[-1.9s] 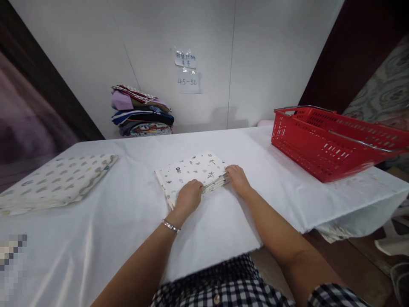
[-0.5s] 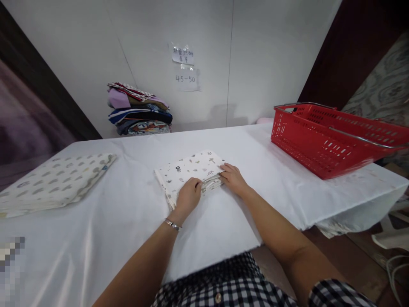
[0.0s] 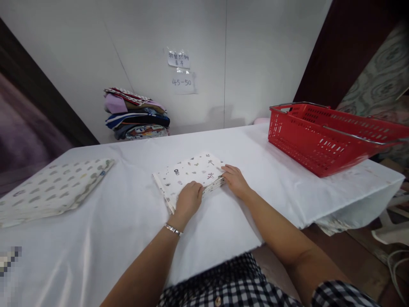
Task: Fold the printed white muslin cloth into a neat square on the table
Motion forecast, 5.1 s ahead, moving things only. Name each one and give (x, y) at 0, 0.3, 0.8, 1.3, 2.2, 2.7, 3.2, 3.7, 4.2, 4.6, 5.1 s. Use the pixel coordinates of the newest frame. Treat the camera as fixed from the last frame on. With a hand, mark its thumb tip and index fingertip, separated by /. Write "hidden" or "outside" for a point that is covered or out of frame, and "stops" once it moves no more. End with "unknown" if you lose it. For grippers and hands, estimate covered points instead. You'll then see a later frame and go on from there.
printed white muslin cloth: (189, 177) (188, 176) (188, 177) (190, 177) (193, 178) (193, 178) (196, 182) (195, 181) (193, 181) (194, 181) (190, 198)
left hand: (203, 189)/(202, 192) (204, 190)/(204, 192) (202, 193)/(202, 193) (199, 195)/(199, 197) (182, 210)/(184, 208) (179, 214)/(184, 207) (170, 218)/(177, 210) (165, 219)/(180, 204) (159, 220)/(180, 205) (161, 215)/(179, 203) (141, 187)/(138, 162)
right hand: (225, 177)/(220, 178) (225, 178)/(220, 178) (227, 176)/(223, 175) (229, 171)/(227, 172) (229, 173)/(227, 170) (228, 174)/(226, 172) (232, 180)/(231, 172) (240, 186)/(230, 177) (238, 188)/(226, 184) (236, 187)/(224, 183) (243, 167)/(232, 153)

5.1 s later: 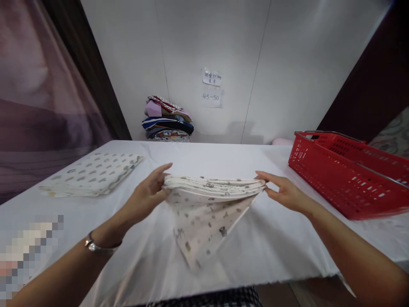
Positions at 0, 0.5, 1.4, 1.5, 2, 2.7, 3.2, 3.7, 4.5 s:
printed white muslin cloth: (210, 208) (207, 198) (207, 182) stops
left hand: (172, 188)/(171, 164) (181, 165)/(182, 159) (191, 191)/(197, 189) (188, 178)/(190, 180) (184, 168)/(180, 167) (185, 167)/(180, 166) (185, 165)/(183, 165) (187, 164)/(184, 168) (197, 164)/(197, 166)
right hand: (265, 188)/(254, 172) (247, 159)/(242, 145) (229, 171)/(232, 165) (229, 171)/(232, 165) (228, 171)/(232, 166) (228, 171)/(232, 166) (228, 168)/(232, 165) (227, 170)/(231, 165) (214, 164)/(214, 167)

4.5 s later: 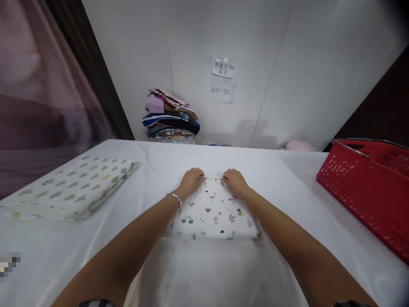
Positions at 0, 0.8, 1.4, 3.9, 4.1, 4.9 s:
printed white muslin cloth: (215, 206) (211, 207) (213, 207) (222, 221) (224, 226) (217, 217)
left hand: (203, 178)/(204, 179) (210, 192)/(208, 180) (198, 189)/(195, 178) (192, 195)/(201, 185) (190, 199)/(199, 194) (180, 257)/(193, 245)
right hand: (224, 178)/(224, 180) (213, 188)/(213, 177) (230, 199)/(233, 186) (239, 179)/(238, 162) (246, 188)/(238, 159) (265, 242)/(248, 229)

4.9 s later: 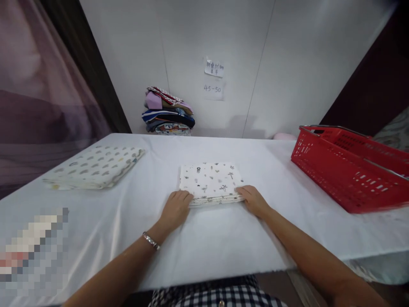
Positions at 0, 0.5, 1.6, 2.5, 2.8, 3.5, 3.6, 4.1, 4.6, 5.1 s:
left hand: (185, 206)/(194, 200) (197, 200)/(197, 199) (204, 197)/(204, 200) (206, 199)/(211, 194) (206, 197)/(210, 197) stops
right hand: (246, 196)/(234, 189) (247, 195)/(240, 191) (243, 194)/(240, 197) (243, 194)/(241, 197) (244, 194)/(242, 199) (241, 193)/(237, 195) stops

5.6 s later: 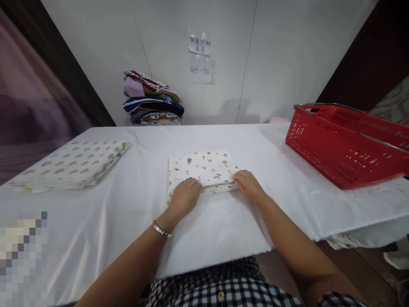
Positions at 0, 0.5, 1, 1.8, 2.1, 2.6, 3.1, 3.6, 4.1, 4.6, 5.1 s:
left hand: (199, 188)/(200, 190) (202, 191)/(204, 188) (202, 191)/(204, 188) (202, 191)/(204, 190) (201, 191)/(204, 190) (195, 193)/(198, 191) (164, 196)/(168, 197) (171, 203)/(170, 206) (174, 204)/(172, 204) (173, 205)/(172, 206) (172, 205)/(171, 211)
right hand: (236, 180)/(231, 182) (240, 180)/(234, 177) (246, 177)/(245, 179) (243, 181)/(242, 180) (244, 182)/(242, 181) (244, 183)/(243, 181) (244, 184)/(243, 182) (237, 184)/(233, 180) (178, 196)/(177, 198) stops

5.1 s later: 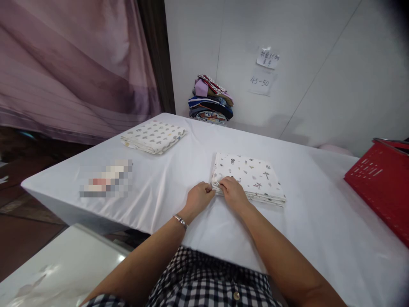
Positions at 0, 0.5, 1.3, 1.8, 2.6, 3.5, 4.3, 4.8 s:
left hand: (212, 192)/(210, 196) (213, 190)/(212, 194) (212, 187)/(210, 196) (213, 192)/(212, 194) (212, 190)/(212, 193) (210, 190)/(210, 193) (212, 187)/(210, 193) (212, 178)/(209, 173)
right hand: (221, 185)/(218, 187) (221, 186)/(217, 188) (220, 184)/(218, 187) (219, 188)/(216, 187) (219, 190)/(217, 188) (218, 189)/(216, 188) (241, 195)/(236, 191) (282, 195)/(277, 192)

